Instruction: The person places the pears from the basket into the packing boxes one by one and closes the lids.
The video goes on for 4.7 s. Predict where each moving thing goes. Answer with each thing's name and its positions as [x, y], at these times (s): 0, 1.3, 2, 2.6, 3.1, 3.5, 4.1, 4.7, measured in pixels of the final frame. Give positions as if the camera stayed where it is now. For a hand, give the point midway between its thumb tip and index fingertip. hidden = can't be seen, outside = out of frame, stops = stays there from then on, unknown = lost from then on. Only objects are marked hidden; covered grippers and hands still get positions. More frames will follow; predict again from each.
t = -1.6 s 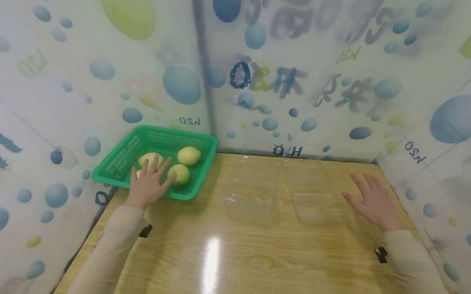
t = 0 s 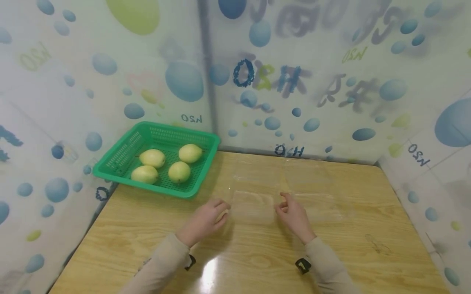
yellow-green pear: [180, 171] [180, 171] [180, 171] [180, 171] [181, 171] [181, 170] [181, 159] [194, 151]
left hand: [225, 212] [207, 180] [173, 140] [181, 151] unknown

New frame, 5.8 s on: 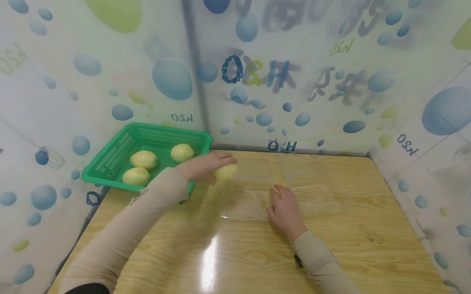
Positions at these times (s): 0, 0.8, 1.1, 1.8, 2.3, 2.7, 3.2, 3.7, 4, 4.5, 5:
yellow-green pear: [225, 171] [244, 205] [243, 206] [241, 210] [240, 210] [240, 208] [241, 205] [238, 201] stops
left hand: [221, 171] [243, 208] [243, 208] [239, 211] [238, 215] [242, 217] [244, 199] [233, 169] [223, 153] [197, 142] [188, 145]

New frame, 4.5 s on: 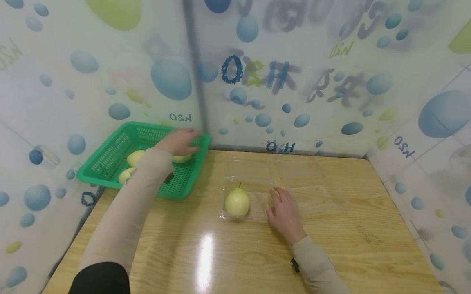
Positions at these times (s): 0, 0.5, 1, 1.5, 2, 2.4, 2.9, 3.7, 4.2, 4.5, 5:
yellow-green pear: [182, 157] [183, 154] [183, 153] [184, 153] [183, 156] [184, 150] [187, 148] [216, 154] [239, 168] [248, 181] [260, 196]
left hand: [196, 142] [186, 146] [179, 154] [180, 157] [182, 156] [184, 150] [190, 146] [212, 158] [234, 174] [244, 184] [256, 197]

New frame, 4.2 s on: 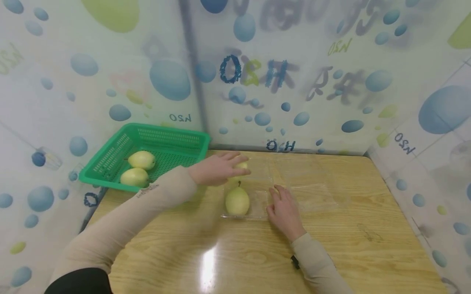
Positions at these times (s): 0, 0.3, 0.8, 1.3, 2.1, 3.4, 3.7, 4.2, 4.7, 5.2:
yellow-green pear: [238, 167] [248, 180] [260, 196] [262, 200] [262, 204] [259, 199] stops
left hand: [234, 174] [244, 183] [256, 196] [258, 201] [259, 202] [248, 183] [232, 171] [223, 167] [221, 170] [220, 171]

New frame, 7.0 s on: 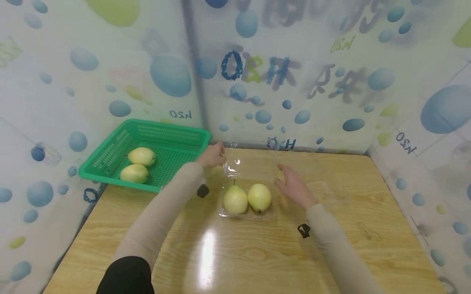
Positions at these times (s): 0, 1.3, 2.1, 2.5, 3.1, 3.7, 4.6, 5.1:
left hand: [221, 156] [220, 157] [225, 175] [225, 186] [227, 188] [228, 187] [219, 184] [218, 194]
right hand: [274, 172] [275, 161] [276, 205] [270, 210] [269, 206] [271, 201] [269, 203] [271, 195]

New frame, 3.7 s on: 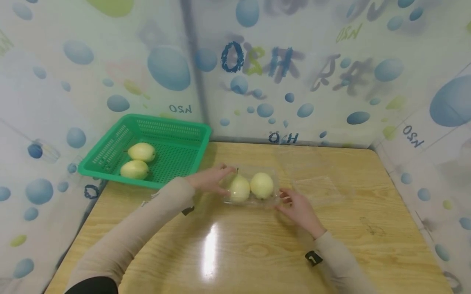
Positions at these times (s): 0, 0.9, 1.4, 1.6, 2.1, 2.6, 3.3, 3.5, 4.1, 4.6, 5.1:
left hand: [230, 183] [220, 181] [219, 190] [220, 191] [219, 186] stops

